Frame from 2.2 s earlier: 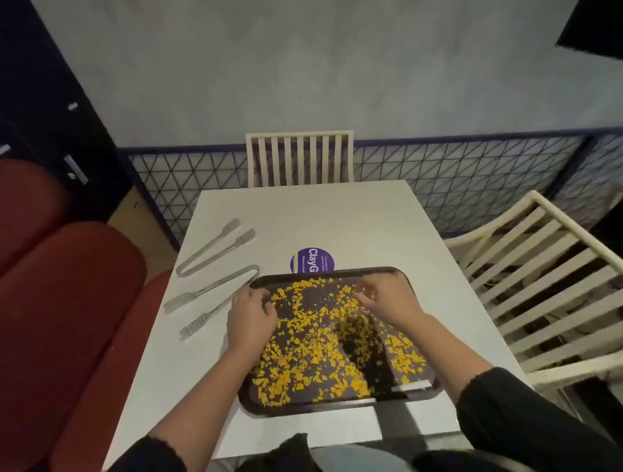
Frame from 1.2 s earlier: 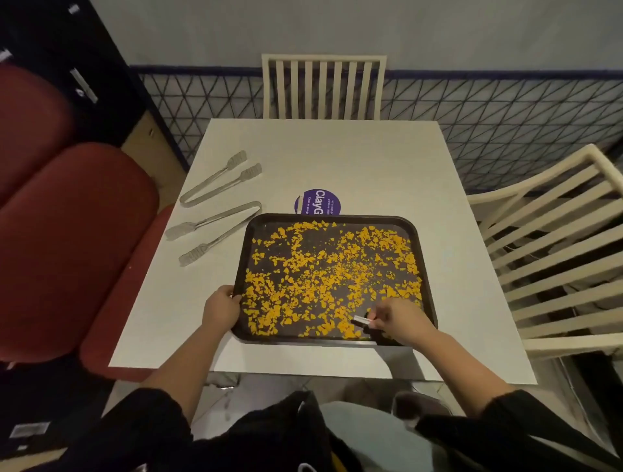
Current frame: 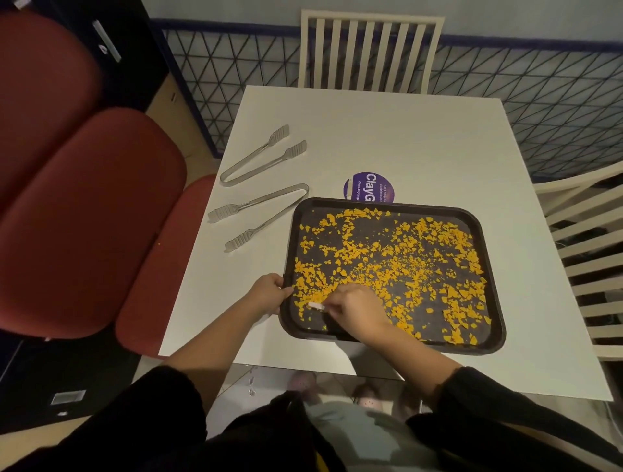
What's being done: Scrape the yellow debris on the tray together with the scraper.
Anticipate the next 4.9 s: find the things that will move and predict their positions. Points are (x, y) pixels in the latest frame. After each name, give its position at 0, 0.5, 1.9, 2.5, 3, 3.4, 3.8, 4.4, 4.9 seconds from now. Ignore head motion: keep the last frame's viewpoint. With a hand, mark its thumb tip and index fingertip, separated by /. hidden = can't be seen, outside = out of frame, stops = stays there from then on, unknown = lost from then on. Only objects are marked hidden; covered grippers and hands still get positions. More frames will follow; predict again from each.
small white scraper: (318, 306) (306, 306) (311, 308) (326, 301) (321, 284) (297, 313) (307, 272) (347, 331) (356, 332)
right hand: (329, 309)/(324, 308) (320, 311)/(314, 311) (323, 314)/(316, 312) (336, 306)/(332, 302) (331, 291)/(328, 288) (314, 325)/(308, 320) (322, 279)/(319, 282) (358, 335)/(354, 335) (364, 331)/(361, 333)

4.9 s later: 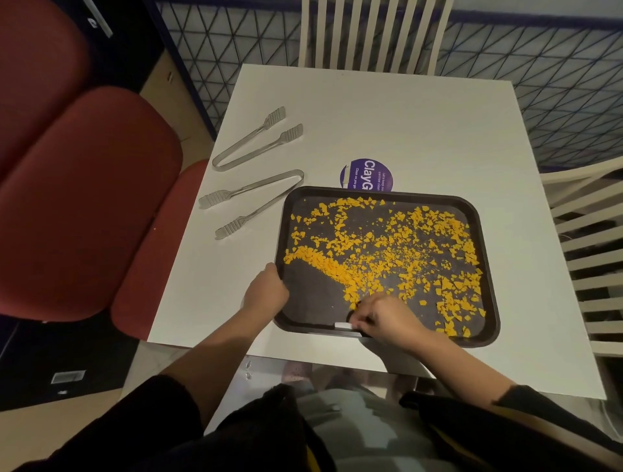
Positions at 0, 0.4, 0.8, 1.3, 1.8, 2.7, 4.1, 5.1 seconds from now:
small white scraper: (345, 325) (349, 324) (348, 306) (346, 301) (353, 257) (312, 267) (302, 216) (380, 329)
yellow debris: (392, 257) (393, 258) (393, 257) (391, 255) (394, 247) (393, 243) (400, 232) (409, 251)
right hand: (354, 323)/(352, 325) (358, 320)/(354, 320) (360, 315)/(356, 312) (357, 308)/(353, 304) (363, 263)/(360, 259) (324, 272)/(322, 271) (314, 217)/(312, 223) (393, 331)/(388, 334)

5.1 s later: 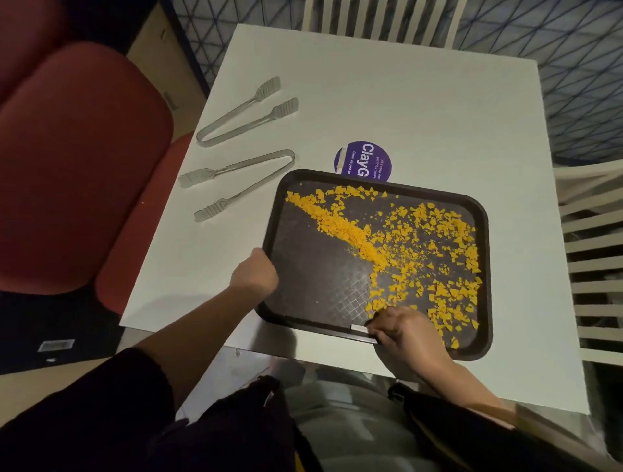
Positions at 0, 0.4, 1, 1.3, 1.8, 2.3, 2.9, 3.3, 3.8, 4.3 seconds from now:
small white scraper: (361, 329) (369, 297) (392, 309) (392, 339) (399, 333) (376, 324) (384, 281) (354, 280) (347, 329) (345, 324)
right hand: (374, 332)/(368, 335) (382, 307)/(378, 302) (402, 318)/(399, 315) (403, 344)/(400, 345) (412, 339)/(408, 338) (386, 331)/(383, 328) (398, 288)/(394, 284) (366, 287)/(362, 284) (359, 331)/(354, 334) (358, 327)/(354, 331)

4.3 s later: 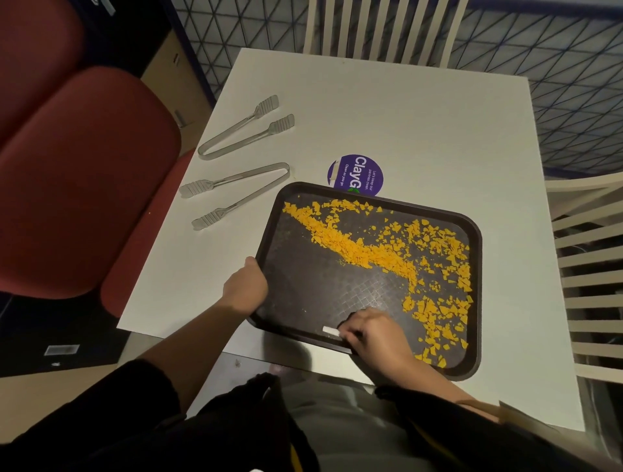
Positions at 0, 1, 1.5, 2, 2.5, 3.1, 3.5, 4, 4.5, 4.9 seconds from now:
small white scraper: (333, 331) (404, 281) (408, 349) (420, 353) (420, 357) (421, 356) (426, 328) (420, 333) (422, 329) (414, 318)
dark brown tray: (367, 277) (359, 261) (359, 273) stops
yellow debris: (390, 253) (380, 240) (382, 254) stops
left hand: (258, 274)/(253, 267) (252, 275)/(246, 272) (251, 275)/(245, 272) (337, 288)/(322, 244) (356, 324)/(335, 260) stops
right hand: (345, 335)/(342, 339) (415, 287)/(413, 286) (423, 356)/(421, 358) (431, 363)/(428, 361) (431, 367)/(426, 359) (431, 350)/(422, 350) (435, 332)/(430, 330) (431, 337)/(426, 339) (435, 331)/(427, 331) (425, 323)/(420, 322)

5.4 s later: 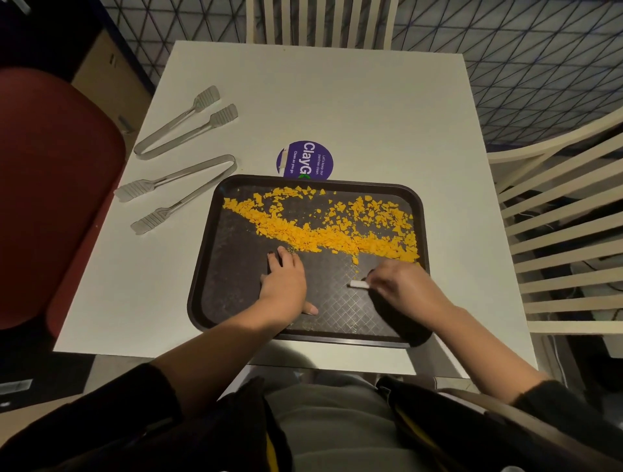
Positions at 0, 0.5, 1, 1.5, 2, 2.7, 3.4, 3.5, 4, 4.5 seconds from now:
small white scraper: (360, 284) (361, 250) (384, 301) (382, 234) (381, 246) (357, 255) (318, 247) (330, 232) (281, 252) (280, 232)
yellow debris: (329, 230) (325, 225) (325, 229) (320, 225) (321, 225) (323, 223) (320, 218) (322, 217) (316, 215) (312, 207)
left hand: (317, 310)/(290, 248) (316, 310)/(290, 249) (315, 308)/(292, 248) (315, 308)/(292, 248) (315, 307)/(292, 247) (315, 306)/(293, 246) (258, 287)/(227, 239) (258, 287)/(227, 240) (233, 283)/(224, 233) (234, 276)/(227, 232)
right hand: (374, 287)/(367, 284) (374, 253)/(368, 250) (409, 321)/(395, 307) (402, 239)/(393, 236) (402, 254)/(392, 249) (371, 257)/(364, 254) (327, 249)/(326, 248) (340, 234)/(338, 234) (288, 253)/(288, 254) (290, 235)/(288, 236)

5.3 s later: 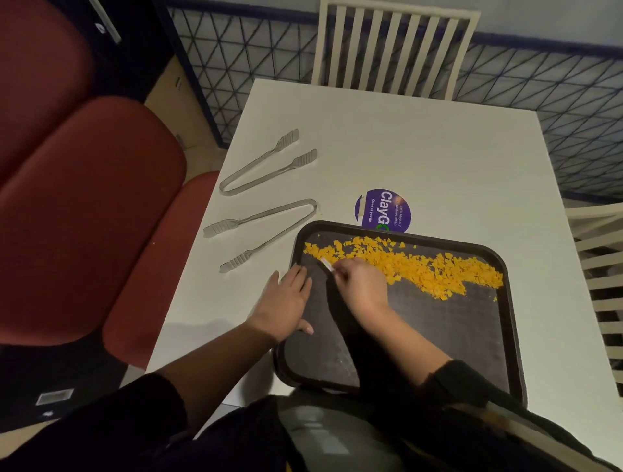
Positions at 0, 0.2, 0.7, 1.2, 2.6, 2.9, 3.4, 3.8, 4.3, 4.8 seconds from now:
small white scraper: (328, 265) (307, 249) (304, 251) (307, 250) (337, 265) (354, 265) (393, 268) (354, 243) (389, 246) (390, 259)
yellow debris: (405, 267) (414, 264) (408, 264) (410, 265) (424, 269) (425, 269) (430, 262) (434, 269) (445, 268) (452, 268)
left hand: (314, 324)/(310, 271) (314, 325)/(307, 274) (312, 325)/(305, 278) (312, 325)/(306, 276) (313, 324)/(310, 271) (313, 324)/(313, 267) (318, 323)/(311, 269) (322, 308)/(327, 249) stops
right hand: (336, 270)/(334, 266) (312, 255)/(314, 256) (309, 256)/(310, 258) (312, 253)/(313, 258) (349, 284)/(350, 293) (364, 284)/(363, 292) (404, 284)/(403, 289) (365, 248)/(361, 256) (397, 253)/(393, 260) (396, 267)/(394, 274)

